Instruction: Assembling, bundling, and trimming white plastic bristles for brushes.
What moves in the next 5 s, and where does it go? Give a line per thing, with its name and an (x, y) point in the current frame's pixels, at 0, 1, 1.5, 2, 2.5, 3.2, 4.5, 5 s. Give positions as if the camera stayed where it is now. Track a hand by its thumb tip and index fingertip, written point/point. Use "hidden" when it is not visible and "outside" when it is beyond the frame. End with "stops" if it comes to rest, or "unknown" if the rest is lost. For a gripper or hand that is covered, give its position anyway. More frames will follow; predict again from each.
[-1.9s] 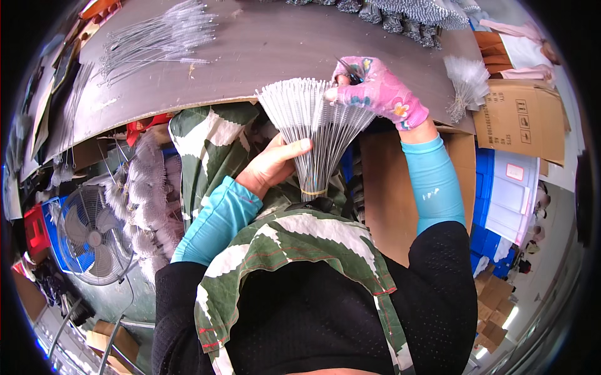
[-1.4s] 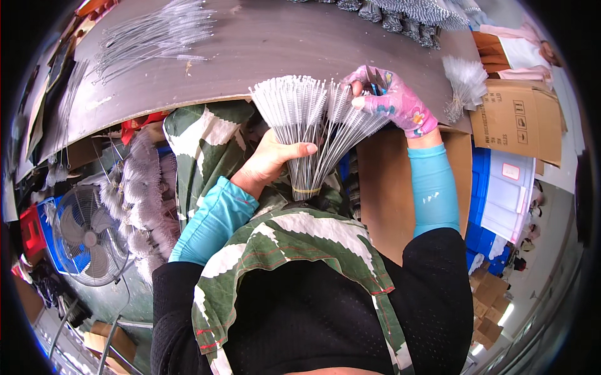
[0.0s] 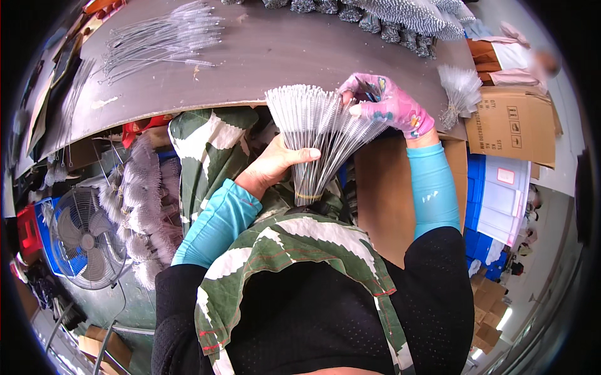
banded bundle of white wire brushes: (315, 136) (308, 135) (304, 136) (298, 131) (322, 128) (310, 138) (313, 143) (316, 138)
small blue-handled snips: (370, 94) (348, 89) (368, 97) (369, 91) (362, 87) (352, 81) (341, 89) (366, 91)
left hand: (318, 153)/(320, 131) (313, 140)/(317, 123) (306, 148)/(314, 122) (297, 142)/(305, 126) (325, 137)/(331, 120) (301, 143)/(314, 131) (292, 147)/(305, 129) (304, 144)/(316, 128)
right hand: (353, 114)/(345, 99) (330, 109)/(330, 95) (353, 117)/(345, 97) (343, 109)/(360, 106) (315, 14)/(314, 17) (332, 104)/(325, 90) (332, 110)/(328, 96) (350, 118)/(339, 90)

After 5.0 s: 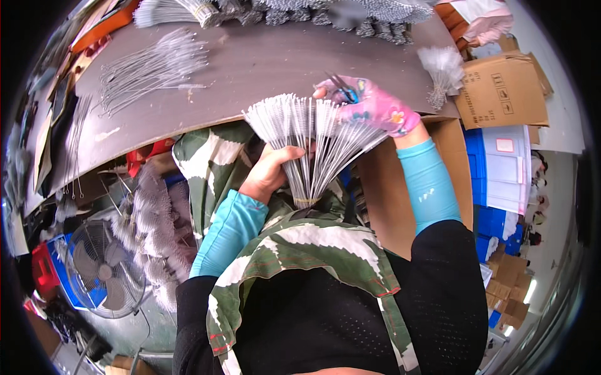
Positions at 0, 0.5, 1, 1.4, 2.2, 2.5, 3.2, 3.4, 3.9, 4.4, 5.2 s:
banded bundle of white wire brushes: (308, 142) (302, 145) (301, 144) (299, 144) (293, 141) (296, 140) (299, 141) (298, 139) (296, 139) (300, 139) (303, 140)
small blue-handled snips: (346, 90) (340, 91) (333, 88) (332, 88) (288, 78) (315, 77) (328, 83) (329, 85) (320, 89) (310, 85) hidden
left hand: (298, 151)/(307, 134) (298, 155)/(306, 134) (304, 153)/(306, 133) (299, 153)/(303, 132) (301, 148)/(302, 127) (290, 148)/(297, 128) (294, 147)/(300, 131) (296, 148)/(298, 131) (301, 148)/(300, 129) (307, 153)/(304, 130) (311, 153)/(309, 132)
right hand: (336, 117)/(320, 94) (323, 112)/(323, 105) (319, 116)/(312, 103) (318, 112)/(314, 100) (275, 85)/(281, 76) (304, 95)/(295, 90) (318, 108)/(308, 94) (319, 110)/(311, 99) (314, 113)/(303, 101) (301, 71)/(318, 89) (326, 95)/(341, 90)

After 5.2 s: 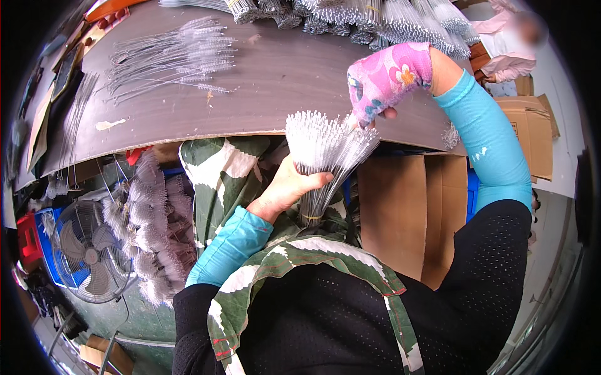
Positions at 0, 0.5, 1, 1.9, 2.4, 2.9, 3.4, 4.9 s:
banded bundle of white wire brushes: (325, 161) (326, 162) (329, 164) (326, 164) (324, 159) (316, 163) (305, 156) (338, 182)
small blue-handled snips: hidden hidden hidden (366, 135) (363, 130) (352, 121) (341, 117) (361, 141)
left hand: (331, 177)/(330, 153) (334, 178)/(334, 156) (337, 179)/(335, 155) (335, 179)/(333, 154) (333, 174)/(332, 150) (326, 173)/(325, 150) (311, 162)/(318, 144) (313, 148)/(319, 146)
right hand: (362, 126)/(375, 123) (365, 132)/(383, 125) (370, 135)/(388, 129) (378, 134)/(383, 140) (366, 127)/(381, 136) (349, 134)/(342, 120) (329, 130)/(326, 113) (340, 139)/(339, 128)

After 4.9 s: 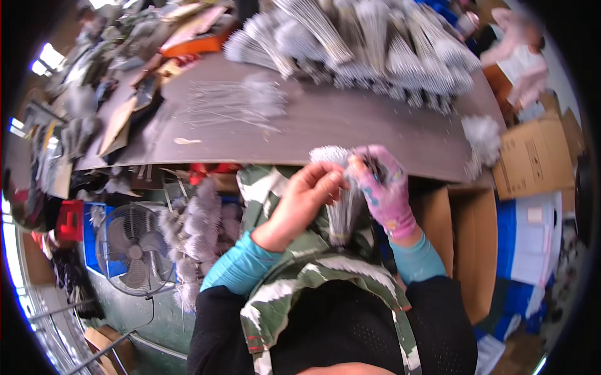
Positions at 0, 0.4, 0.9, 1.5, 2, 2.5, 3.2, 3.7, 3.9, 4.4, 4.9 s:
small blue-handled snips: (373, 169) (377, 195) (371, 205) (372, 208) (372, 208) (389, 195) (389, 194) (402, 176) (393, 182) (407, 179) (420, 169)
single thin wire brush: hidden (353, 191) (355, 200) (356, 203) (358, 205) (360, 188) (363, 187) (368, 178) (375, 175) (378, 181) (380, 184)
left hand: (337, 174)/(343, 175) (347, 196)/(357, 185) (347, 205)/(355, 196) (349, 206)/(357, 201) (350, 209)/(358, 204) (354, 189)/(361, 198) (357, 190)/(364, 197) (364, 187)/(367, 181) (373, 184)/(374, 182) (378, 188)/(373, 182) (367, 195)/(372, 194)
right hand: (357, 167)/(357, 160) (383, 186)/(368, 197) (374, 199)/(374, 210) (375, 202)/(375, 214) (374, 202)/(377, 213) (390, 174)/(378, 202) (392, 176)/(378, 202) (394, 171)/(383, 179) (382, 179)/(375, 180) (387, 176)/(385, 173) (405, 164)/(401, 159)

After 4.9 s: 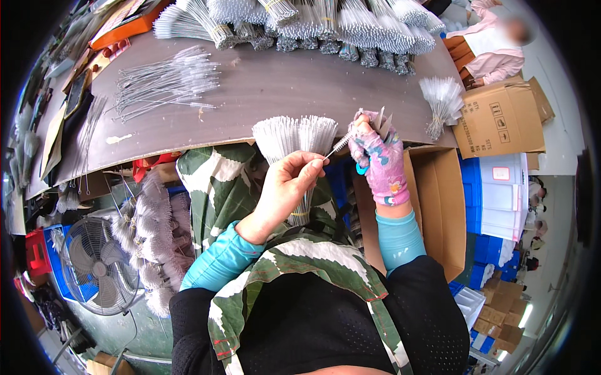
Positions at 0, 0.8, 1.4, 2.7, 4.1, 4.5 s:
banded bundle of white wire brushes: (296, 152) (296, 152) (296, 152) (296, 164) (293, 164) (290, 165)
small blue-handled snips: (380, 129) (360, 151) (351, 152) (304, 202) (310, 196) (321, 117)
left hand: (320, 163)/(326, 161) (323, 166)/(325, 167) (315, 159)/(324, 163) (297, 169)/(296, 161) (301, 176)/(300, 165) (303, 175)/(301, 164)
right hand: (361, 125)/(356, 120) (335, 152)/(331, 147) (332, 151)/(326, 149) (303, 204)/(308, 198) (302, 202)/(308, 197) (299, 122)/(300, 104)

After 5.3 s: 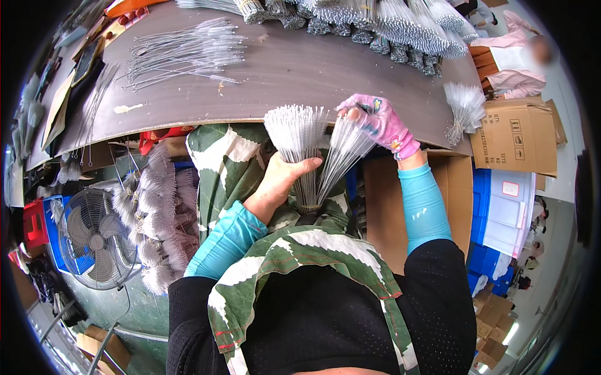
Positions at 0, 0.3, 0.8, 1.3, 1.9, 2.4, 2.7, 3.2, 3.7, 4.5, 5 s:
small blue-handled snips: (362, 112) (357, 118) (346, 109) (364, 117) (360, 117) (363, 115) (372, 118) (339, 98) (350, 109) (346, 105) (365, 115)
right hand: (348, 118)/(341, 112) (346, 142)/(338, 120) (339, 120)/(334, 104) (354, 137)/(343, 114) (343, 134)/(338, 116) (349, 131)/(343, 113) (354, 130)/(349, 119) (323, 101)/(321, 98) (336, 130)/(334, 116) (327, 126)/(329, 116) (349, 136)/(353, 124)

